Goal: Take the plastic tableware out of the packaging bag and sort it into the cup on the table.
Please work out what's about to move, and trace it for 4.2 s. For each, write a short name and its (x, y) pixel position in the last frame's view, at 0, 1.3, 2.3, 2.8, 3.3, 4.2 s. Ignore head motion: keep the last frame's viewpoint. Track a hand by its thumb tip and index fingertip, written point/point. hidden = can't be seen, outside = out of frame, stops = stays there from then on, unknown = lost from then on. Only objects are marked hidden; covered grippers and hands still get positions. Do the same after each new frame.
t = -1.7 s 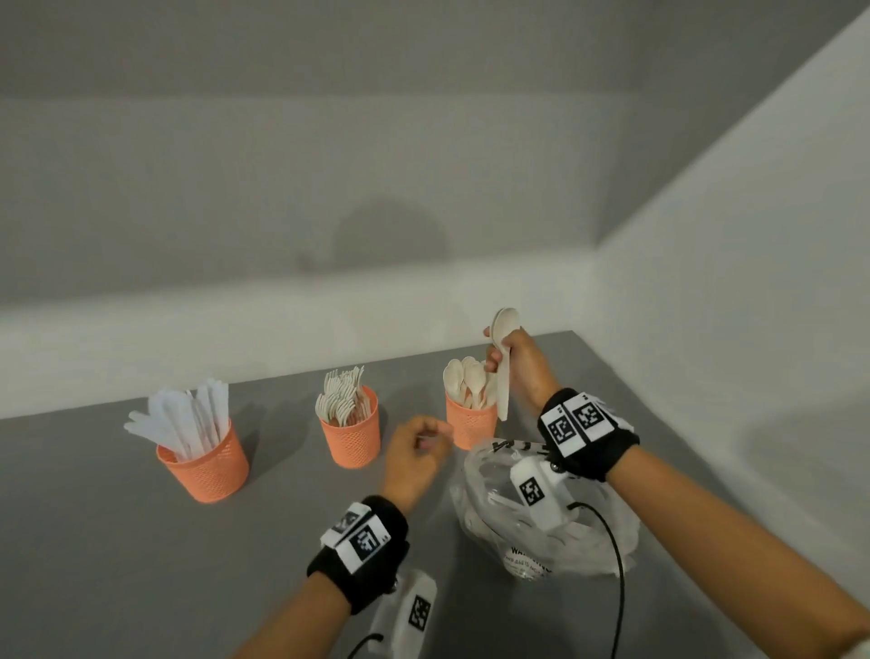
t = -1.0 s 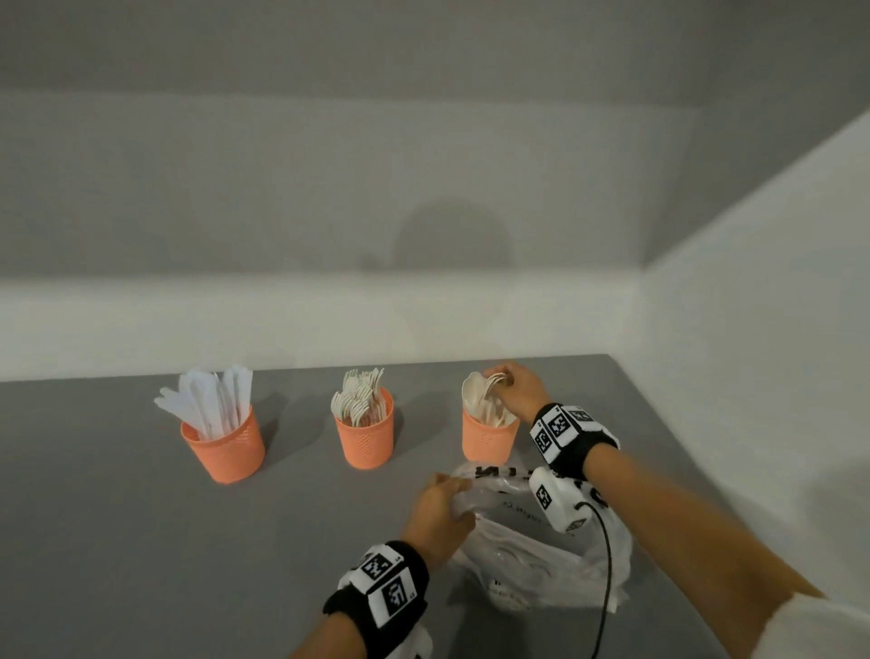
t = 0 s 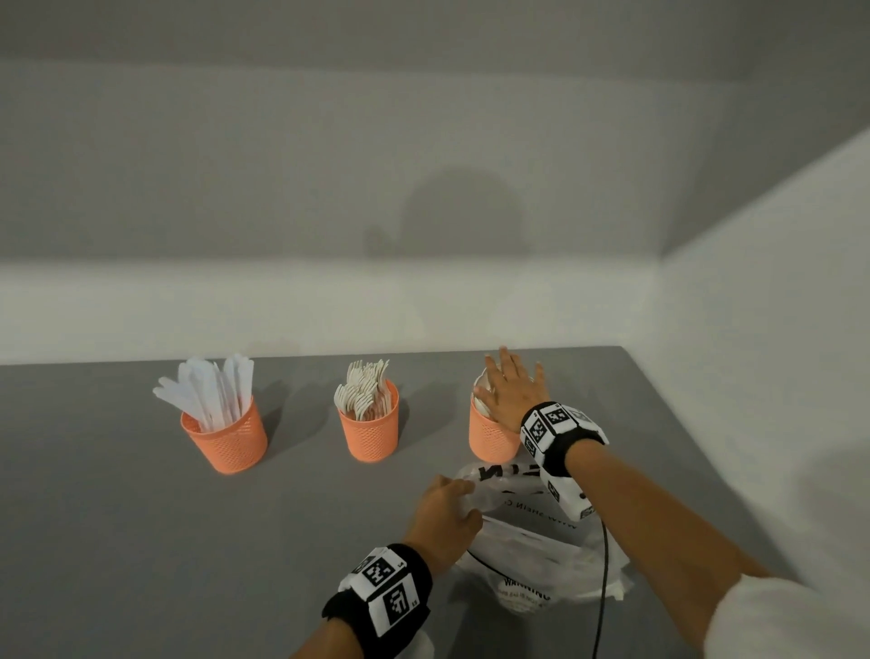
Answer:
translucent SHEIN plastic bag: (538, 537) (533, 560) (513, 560) (510, 554) (534, 553) (539, 550)
left hand: (475, 500)/(473, 472) (454, 529)/(482, 495) (439, 531)/(462, 494) (436, 522)/(455, 485) (458, 508)/(465, 477) (445, 531)/(467, 481)
right hand: (476, 388)/(487, 356) (507, 554)/(508, 509) (495, 562)/(503, 542) (492, 563)/(500, 543) (516, 553)/(524, 531) (515, 562)/(518, 531)

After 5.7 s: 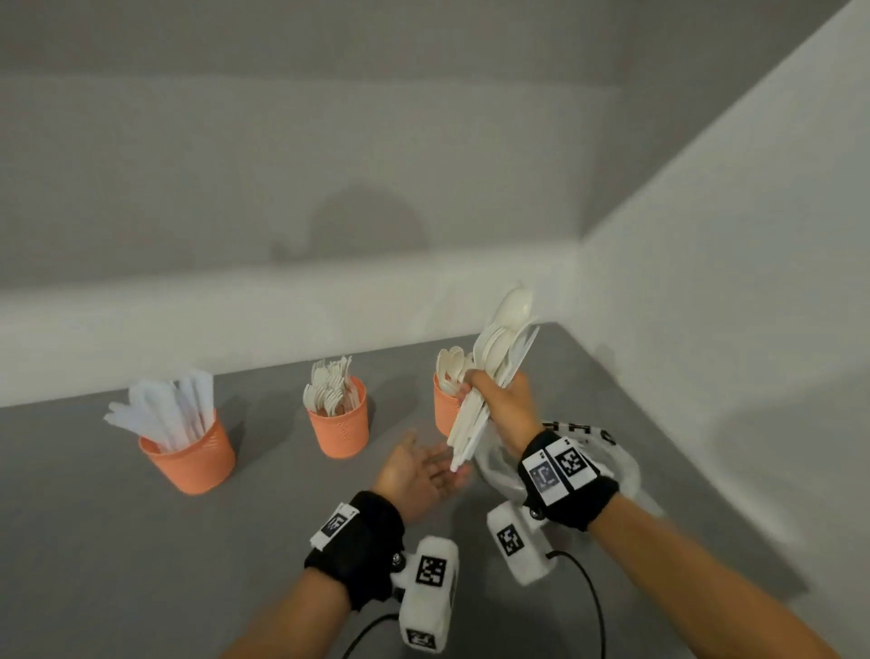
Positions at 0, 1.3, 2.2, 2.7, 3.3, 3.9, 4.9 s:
bundle of white plastic cutlery: (491, 376) (299, 408) (292, 430) (311, 429) (296, 427) (303, 425) (308, 403)
small bunch of white plastic knives: hidden hidden hidden (240, 439) (241, 427) (227, 426) (157, 406)
left hand: (419, 426)/(458, 445) (286, 454)/(291, 465) (269, 416)/(263, 439) (234, 410)/(244, 414) (285, 410)/(271, 430) (227, 404)/(245, 416) (186, 378)/(170, 381)
right hand: (464, 383)/(466, 382) (273, 424)/(269, 422) (256, 447)/(263, 423) (272, 432)/(279, 443) (271, 448)/(268, 433) (268, 428)/(274, 435) (285, 409)/(291, 423)

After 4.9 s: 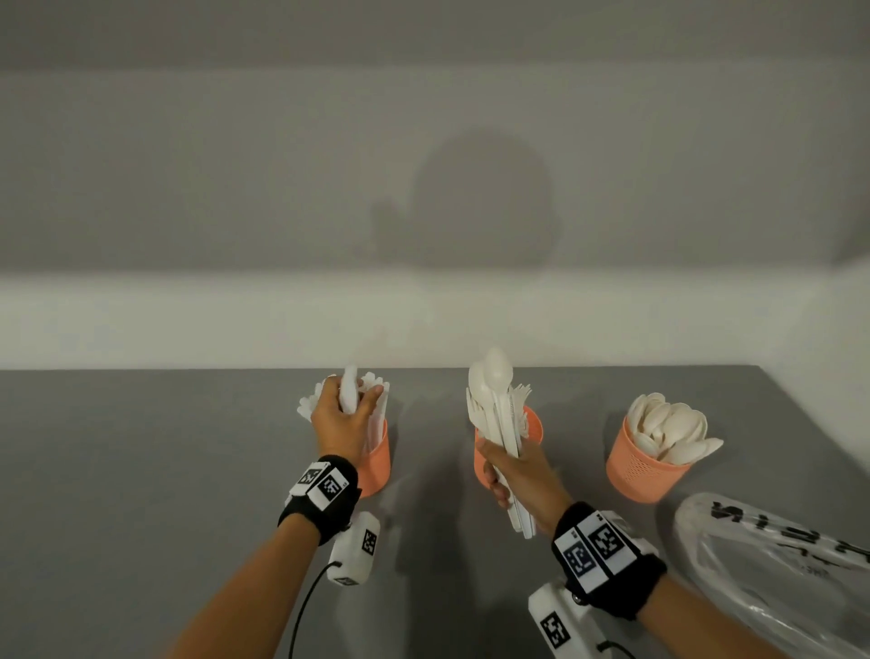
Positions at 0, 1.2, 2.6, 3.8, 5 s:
bundle of white plastic cutlery: (504, 440) (504, 436) (542, 471) (555, 479) (519, 448)
single white plastic knife: hidden hidden hidden (494, 435) (325, 373)
left hand: (378, 385)/(363, 386) (408, 373)/(376, 348) (534, 448)/(527, 461) (514, 430)/(517, 438) (339, 339)/(348, 381)
right hand: (478, 441)/(485, 459) (484, 435)/(485, 442) (528, 457)/(522, 439) (534, 465)/(521, 487) (490, 434)/(486, 442)

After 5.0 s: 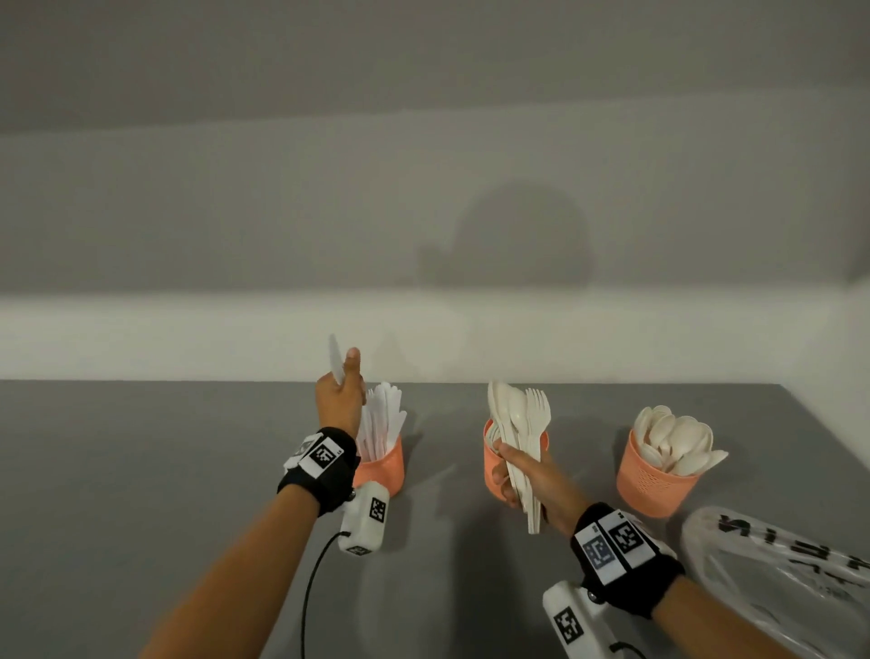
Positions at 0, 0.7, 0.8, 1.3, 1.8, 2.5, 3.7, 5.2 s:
bundle of white plastic cutlery: (521, 455) (512, 460) (511, 461) (485, 455) (517, 485) (544, 477) (537, 468) (584, 456)
few white plastic forks: hidden hidden hidden hidden hidden (500, 463) (495, 446) (426, 391)
left hand: (354, 350)/(362, 388) (386, 408)/(369, 397) (393, 404)/(367, 389) (523, 435)/(512, 434) (528, 435)/(551, 461) (493, 427)/(510, 443) (518, 443)/(518, 464) (429, 350)/(439, 378)
right hand: (493, 441)/(490, 449) (489, 451)/(477, 448) (488, 453)/(479, 447) (485, 460)/(481, 437) (496, 484)/(491, 503) (522, 469)/(509, 459) (523, 448)/(520, 460) (565, 435)/(560, 463)

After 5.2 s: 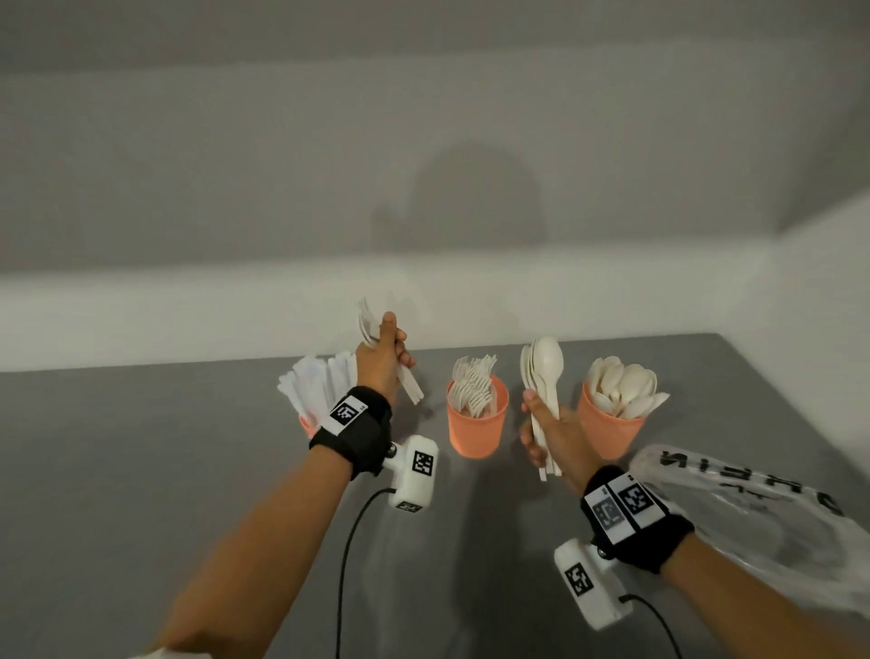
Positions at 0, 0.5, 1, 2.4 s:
bundle of white plastic cutlery: (544, 406) (598, 396) (593, 399) (565, 476)
few white plastic forks: (389, 355) (433, 353) hidden hidden
left hand: (390, 314)/(401, 341) (438, 330)/(453, 342) (466, 339)/(469, 331) (578, 442)/(565, 431)
right hand: (525, 388)/(521, 415) (578, 378)/(578, 404) (573, 381)/(573, 405) (542, 470)/(534, 454)

